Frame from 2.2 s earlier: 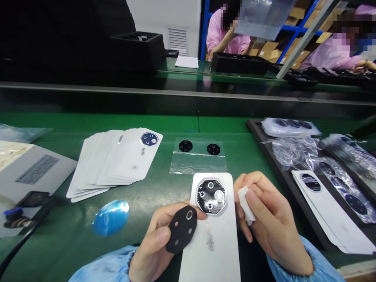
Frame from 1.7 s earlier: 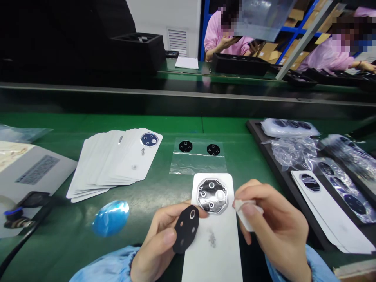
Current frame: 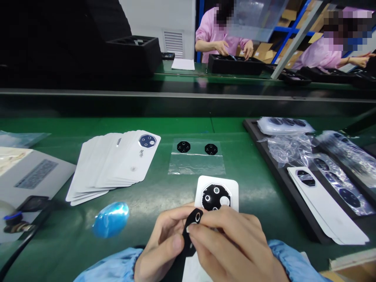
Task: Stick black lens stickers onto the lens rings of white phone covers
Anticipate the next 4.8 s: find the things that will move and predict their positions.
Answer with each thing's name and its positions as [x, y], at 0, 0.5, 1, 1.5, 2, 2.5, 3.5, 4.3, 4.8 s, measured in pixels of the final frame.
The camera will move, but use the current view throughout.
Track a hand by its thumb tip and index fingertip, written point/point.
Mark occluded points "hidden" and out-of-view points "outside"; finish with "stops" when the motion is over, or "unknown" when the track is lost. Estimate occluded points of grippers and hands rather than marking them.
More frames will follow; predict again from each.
black octagonal lens sticker: [190, 230] [190, 229] [189, 230] [189, 229] [190, 229] [189, 226] [188, 224] [183, 214] [190, 192]
white phone cover: [213, 237] [214, 236] [214, 237] [214, 237] [211, 237] [211, 237] [212, 237] [206, 224] [207, 216]
small white wiping cloth: [189, 230] [189, 230] [189, 232] [208, 238] [228, 245] [234, 241] [247, 215] [239, 195] [228, 201]
left hand: [178, 236]/[195, 212] [178, 232]/[194, 214] [178, 230]/[194, 214] [179, 229]/[195, 213] [176, 224]/[197, 211] [176, 218]/[198, 210] [175, 214]/[200, 211] [171, 207]/[191, 201] [193, 203]/[190, 176]
right hand: [206, 230]/[191, 237] [209, 232]/[190, 238] [204, 232]/[191, 236] [204, 233]/[189, 239] [212, 229]/[202, 234] [216, 226]/[204, 230] [242, 197]/[239, 202] [225, 194]/[222, 186] [211, 198]/[215, 212]

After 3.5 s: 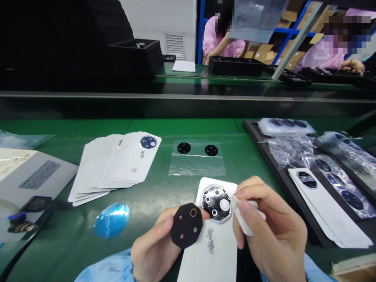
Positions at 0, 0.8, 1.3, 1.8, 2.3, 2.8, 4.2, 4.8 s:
black octagonal lens sticker: [187, 226] [182, 215] [190, 193] [198, 197] stops
white phone cover: [211, 238] [205, 226] [207, 219] [206, 228] stops
small white wiping cloth: [246, 216] [238, 197] [228, 203] [229, 206] [225, 208] stops
left hand: [174, 215]/[199, 212] [170, 208]/[190, 202] [193, 204]/[190, 178] [198, 209]/[200, 183] [200, 209]/[203, 185] [200, 207]/[205, 184] [198, 206]/[204, 182] [197, 204]/[204, 183]
right hand: [241, 199]/[237, 203] [224, 195]/[222, 187] [211, 200]/[215, 213] [214, 209]/[221, 209] [214, 215]/[209, 188] [214, 215]/[209, 188] [214, 216]/[210, 189] [215, 214]/[205, 197]

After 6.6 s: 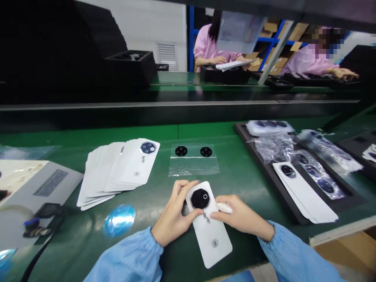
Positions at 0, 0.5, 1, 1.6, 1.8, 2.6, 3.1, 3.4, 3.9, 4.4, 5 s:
black octagonal lens sticker: [200, 198] [242, 192] [265, 181] [286, 171] stops
white phone cover: [209, 224] [254, 215] [278, 203] [302, 190] stops
small white wiping cloth: [224, 208] [280, 210] [247, 193] [216, 178] [215, 183] [215, 183] hidden hidden hidden hidden hidden
white phone cover: [140, 162] [140, 162] [140, 162] [140, 162] [140, 160] [172, 197] [208, 229] [213, 228] stops
blue protective lens film: [148, 147] [148, 147] [148, 147] [148, 147] [150, 146] [172, 171] [202, 198] [201, 197] [201, 197] [202, 197] [169, 211]
left hand: [201, 208]/[199, 183] [194, 196]/[194, 190] [195, 199]/[197, 195] [140, 160]/[132, 154] [133, 157]/[127, 153] [157, 197]/[152, 183] [195, 197]/[195, 197] [203, 186]/[198, 187] [201, 187]/[199, 186] [195, 193]/[200, 195] [156, 214]/[159, 216]
right hand: [212, 212]/[211, 209] [265, 205]/[270, 213] unknown

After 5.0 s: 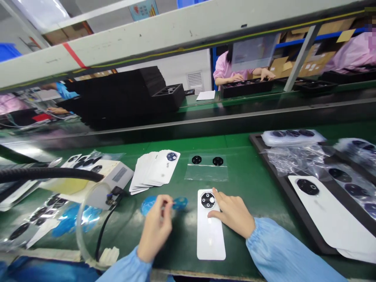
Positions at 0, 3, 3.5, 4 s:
small white wiping cloth: hidden hidden [236, 181] [218, 187]
white phone cover: [210, 224] outside [211, 218] [214, 203]
blue protective lens film: [179, 204] [149, 205] stops
left hand: [170, 203]/[172, 206] outside [205, 193]/[200, 179] [210, 187]/[209, 179]

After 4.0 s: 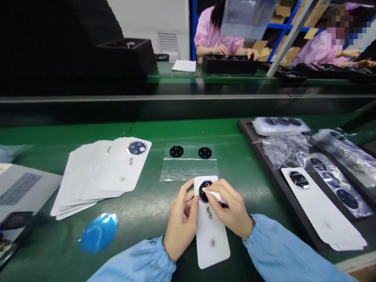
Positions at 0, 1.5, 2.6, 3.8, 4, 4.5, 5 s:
small white wiping cloth: [213, 193] [217, 200] [222, 197] [217, 204] [216, 203] [223, 195] [213, 200]
right hand: [211, 195]/[206, 194] [213, 200]/[206, 199] [214, 197]/[209, 200] [215, 203]/[205, 200] [214, 202]/[204, 200] [216, 192]/[211, 194] [211, 199]/[203, 195]

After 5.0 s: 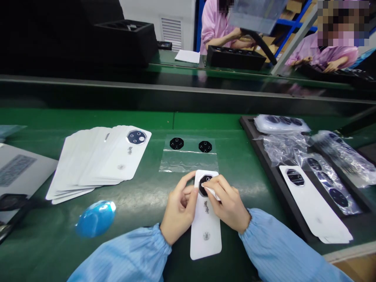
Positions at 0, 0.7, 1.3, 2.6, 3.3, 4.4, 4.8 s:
small white wiping cloth: [211, 192] [210, 194] [233, 173] [214, 140] [220, 140] [228, 162] [226, 162]
white phone cover: [206, 214] [205, 217] [210, 220] stops
black octagonal lens sticker: [205, 146] [205, 146] [205, 146] hidden [197, 152] [169, 197] [164, 201]
right hand: [209, 191]/[202, 187] [210, 192]/[200, 190] [227, 168]/[223, 168] [212, 143]/[210, 139] [214, 138]/[215, 136] [219, 158]/[217, 158] [218, 159]/[217, 159]

